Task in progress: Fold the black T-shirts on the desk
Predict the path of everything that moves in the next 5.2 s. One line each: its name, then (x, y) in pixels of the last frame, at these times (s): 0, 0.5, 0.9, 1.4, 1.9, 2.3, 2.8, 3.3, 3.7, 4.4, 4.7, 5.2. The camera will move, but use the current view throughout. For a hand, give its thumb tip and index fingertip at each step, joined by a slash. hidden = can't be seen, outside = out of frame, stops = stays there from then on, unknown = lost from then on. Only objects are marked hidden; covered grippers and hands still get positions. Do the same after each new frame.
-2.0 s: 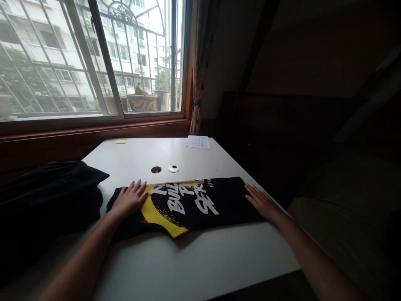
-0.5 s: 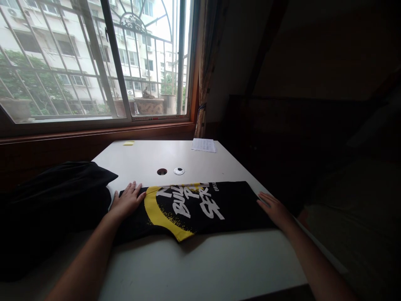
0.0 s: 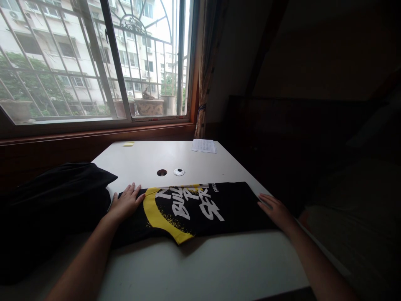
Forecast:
black T-shirt with yellow and white print: (191, 210) (191, 210) (191, 210) (192, 211) (199, 211) (176, 213) (163, 218) (167, 216) (173, 218) (182, 213) stops
left hand: (143, 194)/(140, 186) (144, 194)/(141, 186) (140, 194)/(138, 185) (133, 193)/(134, 186) (134, 193)/(136, 187) (135, 193)/(137, 188) (135, 191)/(138, 187) (142, 192)/(144, 187) (141, 195)/(145, 191) (156, 199)/(152, 202) (155, 199)/(153, 198) (156, 202)/(154, 203)
right hand: (260, 203)/(257, 197) (259, 205)/(257, 199) (258, 205)/(263, 204) (261, 202)/(262, 201) (263, 188)/(266, 188) (191, 173)/(191, 166) (182, 210)/(179, 200) (197, 222)/(194, 208) (211, 206)/(205, 196) (183, 263)/(176, 245) (183, 244)/(180, 244) (184, 259)/(178, 250)

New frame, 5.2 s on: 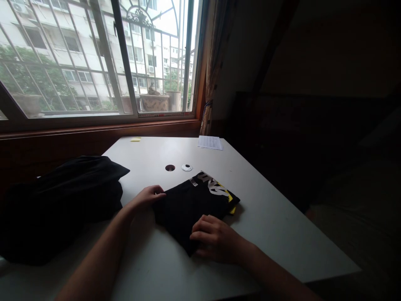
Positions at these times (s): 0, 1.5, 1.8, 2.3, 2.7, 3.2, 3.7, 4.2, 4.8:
left hand: (168, 195)/(165, 197) (167, 189)/(169, 182) (167, 193)/(169, 185) (166, 193)/(168, 186) (166, 191)/(168, 187) (168, 194)/(169, 187) (166, 186)/(168, 183) (161, 196)/(168, 191) (178, 204)/(179, 191)
right hand: (198, 249)/(192, 241) (206, 218)/(203, 218) (199, 244)/(197, 245) (191, 247)/(188, 242) (193, 243)/(191, 242) (193, 246)/(191, 247) (202, 219)/(199, 219) (190, 257)/(189, 255) (222, 207)/(218, 194)

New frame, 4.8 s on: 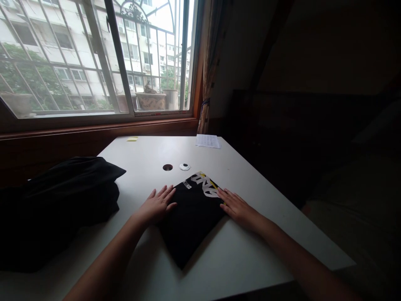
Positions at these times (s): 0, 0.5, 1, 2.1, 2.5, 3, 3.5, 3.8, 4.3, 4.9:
black T-shirt with yellow and white print: (191, 214) (192, 217) (193, 216) (192, 213) (189, 209) (190, 211) (192, 212) (191, 211) (191, 208) (186, 199)
left hand: (176, 204)/(177, 190) (192, 191)/(196, 183) (209, 181)/(209, 172) (218, 203)/(221, 192) (207, 244)/(215, 220) (219, 242)/(223, 236) (159, 215)/(164, 207) (151, 210)/(156, 199) (157, 200)/(158, 194) (151, 196)/(152, 186)
right hand: (221, 206)/(216, 193) (223, 212)/(216, 199) (226, 216)/(219, 199) (237, 209)/(231, 207) (236, 219)/(233, 213) (235, 216)/(236, 220) (231, 218)/(222, 208) (221, 218)/(212, 214) (180, 239)/(181, 239) (191, 211)/(183, 211)

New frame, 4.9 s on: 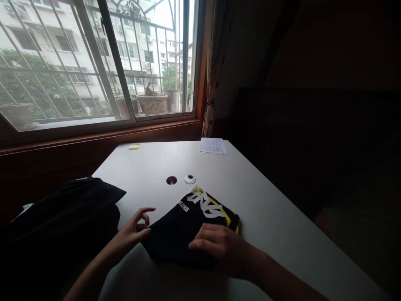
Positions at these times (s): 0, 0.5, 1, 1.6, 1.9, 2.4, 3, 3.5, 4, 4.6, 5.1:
black T-shirt with yellow and white print: (193, 232) (190, 244) (192, 240) (193, 233) (193, 234) (195, 235) stops
left hand: (153, 227)/(155, 211) (157, 243)/(161, 221) (155, 258)/(163, 232) (160, 222)/(160, 220) (165, 224)/(165, 219) (165, 229)/(167, 223) (165, 226)/(168, 218) stops
right hand: (200, 253)/(190, 252) (229, 224)/(228, 213) (218, 203)/(218, 193) (208, 188)/(208, 191) (204, 191)/(205, 192) (208, 191)/(208, 192) (210, 194)/(211, 193) (210, 198)/(212, 198) (217, 198)/(219, 200) stops

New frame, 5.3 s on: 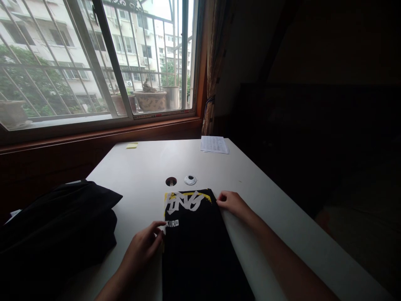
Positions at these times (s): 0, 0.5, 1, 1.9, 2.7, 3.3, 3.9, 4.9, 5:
black T-shirt with yellow and white print: (198, 242) (199, 242) (199, 242) (212, 232) (234, 222) (265, 210) (270, 212) (274, 208) (274, 208)
right hand: (218, 203)/(219, 204) (218, 202)/(217, 195) (219, 201)/(218, 200) (227, 193)/(226, 194) (222, 221)/(216, 205) (256, 210)/(249, 196) (234, 212)/(231, 196) (240, 211)/(236, 197) (240, 211)/(236, 197)

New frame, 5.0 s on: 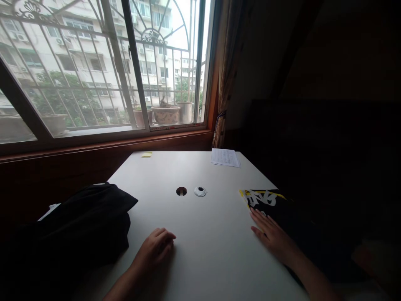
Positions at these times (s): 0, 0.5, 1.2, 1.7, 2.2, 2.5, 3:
plain black T-shirt: (77, 230) (77, 230) (77, 230) (77, 230) (77, 230) (77, 230) (73, 241)
left hand: (170, 242)/(176, 242) (169, 247)/(177, 245) (169, 245)/(176, 245) (169, 244)/(175, 244) (149, 225)/(154, 215) (114, 218)/(110, 204) (137, 227)/(143, 219)
right hand: (252, 229)/(248, 214) (253, 230)/(249, 214) (249, 232)/(245, 216) (247, 236)/(241, 218) (249, 232)/(245, 214) (250, 231)/(244, 216) (249, 232)/(244, 218)

